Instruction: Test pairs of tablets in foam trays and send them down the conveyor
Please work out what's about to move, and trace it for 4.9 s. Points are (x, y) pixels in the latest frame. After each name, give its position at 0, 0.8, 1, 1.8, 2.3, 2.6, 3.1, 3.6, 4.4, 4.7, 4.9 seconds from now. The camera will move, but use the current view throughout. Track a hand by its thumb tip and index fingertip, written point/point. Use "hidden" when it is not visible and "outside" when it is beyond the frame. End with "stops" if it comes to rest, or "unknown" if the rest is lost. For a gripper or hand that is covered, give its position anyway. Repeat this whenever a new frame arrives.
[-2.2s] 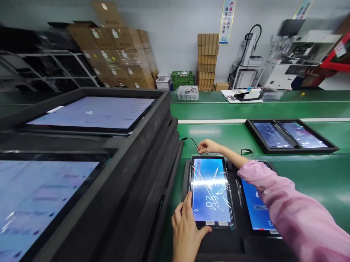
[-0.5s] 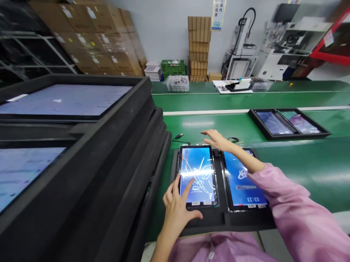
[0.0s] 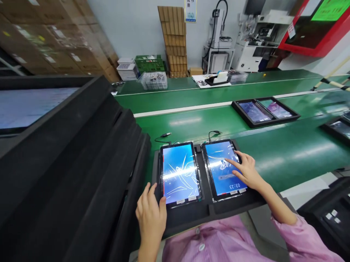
left hand: (162, 196)/(155, 184) (162, 204)/(160, 188) (175, 207)/(168, 188) (201, 180)/(193, 165) (189, 184)/(180, 165) (158, 190)/(159, 169) (156, 190)/(160, 169) (166, 189)/(167, 170) (189, 196)/(187, 173) (198, 198)/(194, 173) (198, 198)/(194, 172)
right hand: (231, 169)/(225, 160) (252, 173)/(237, 170) (261, 171)/(243, 166) (258, 173)/(242, 165) (229, 148)/(220, 144) (224, 147)/(216, 142) (231, 146)/(222, 138) (230, 146)/(221, 141) (238, 160)/(226, 151) (235, 161)/(224, 155) (224, 159)/(218, 150)

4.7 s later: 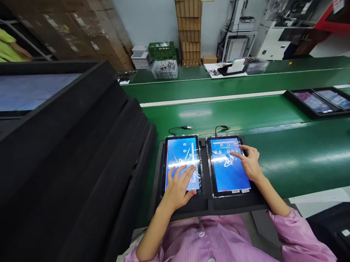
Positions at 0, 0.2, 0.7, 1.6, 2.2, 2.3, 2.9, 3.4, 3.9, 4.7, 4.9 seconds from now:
left hand: (198, 192)/(196, 167) (197, 192)/(196, 167) (193, 188)/(192, 165) (176, 179)/(175, 163) (164, 171)/(164, 166) (166, 172)/(165, 169) (159, 185)/(163, 173) (180, 177)/(181, 169) (173, 177)/(172, 164) (194, 178)/(192, 160) (193, 176)/(190, 160)
right hand: (240, 160)/(229, 152) (229, 156)/(224, 146) (238, 150)/(237, 141) (244, 152)/(240, 144) (243, 151)/(240, 145) (244, 150)/(241, 148) (258, 153)/(252, 161) (241, 158)/(231, 155) (238, 170)/(232, 169) (230, 165)/(225, 152) (233, 163)/(230, 148)

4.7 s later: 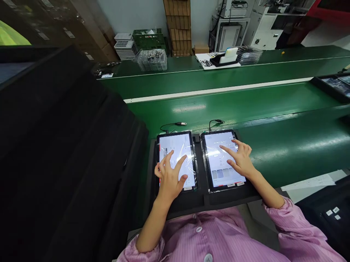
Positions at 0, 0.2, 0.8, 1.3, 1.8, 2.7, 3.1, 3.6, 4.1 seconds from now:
left hand: (188, 176)/(185, 157) (187, 174)/(184, 157) (179, 174)/(175, 155) (177, 174)/(173, 156) (171, 172)/(168, 155) (183, 188)/(189, 173) (184, 191)/(190, 178) (180, 189)/(188, 173) (173, 186)/(180, 170)
right hand: (224, 159)/(219, 146) (227, 157)/(224, 142) (238, 150)/(236, 142) (242, 147)/(239, 145) (242, 148)/(237, 146) (249, 179)/(235, 178) (228, 146)/(225, 137) (239, 150)/(239, 149) (241, 145)/(235, 151)

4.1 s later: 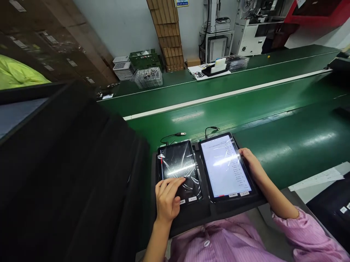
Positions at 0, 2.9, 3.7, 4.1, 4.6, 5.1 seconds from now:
tablet with blue wallpaper: (179, 172) (195, 179) (200, 178) (202, 178) (200, 177) (189, 171)
tablet with blue wallpaper: (225, 167) hidden (226, 158) stops
short black adapter cable: (167, 137) (164, 130) (168, 129) (170, 129) (168, 129) (175, 105)
left hand: (177, 198)/(184, 180) (213, 209)/(176, 180) unknown

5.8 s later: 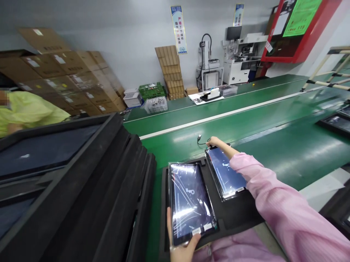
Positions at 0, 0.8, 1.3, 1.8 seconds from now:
tablet with blue wallpaper: (227, 171) (228, 171) (236, 185) (233, 187)
short black adapter cable: (200, 143) (258, 159) (262, 170) (262, 170)
short black adapter cable: (208, 140) (259, 157) (264, 168) (264, 168)
left hand: (190, 225)/(166, 210) (219, 164)/(209, 152) (225, 155)/(220, 157) (233, 243)/(223, 203)
right hand: (204, 138)/(205, 138) (267, 164)/(262, 163) (268, 205)/(264, 185) (261, 205)/(258, 186)

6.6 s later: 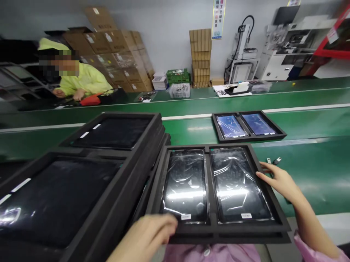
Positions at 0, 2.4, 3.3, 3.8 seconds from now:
short black adapter cable: (269, 162) (274, 174) hidden hidden
short black adapter cable: (276, 162) (277, 172) (253, 129) (221, 125)
stacked black foam trays: (211, 191) (208, 180) stops
tablet with pale screen: (185, 186) (183, 170) stops
tablet with pale screen: (240, 183) (232, 169) (235, 174) (235, 178)
left hand: (178, 205)/(183, 209) (183, 128)/(184, 131) (225, 198)/(223, 186) (223, 206)/(220, 187)
right hand: (255, 168)/(254, 161) (291, 190)/(295, 186) (250, 128)/(252, 129) (216, 138)/(219, 134)

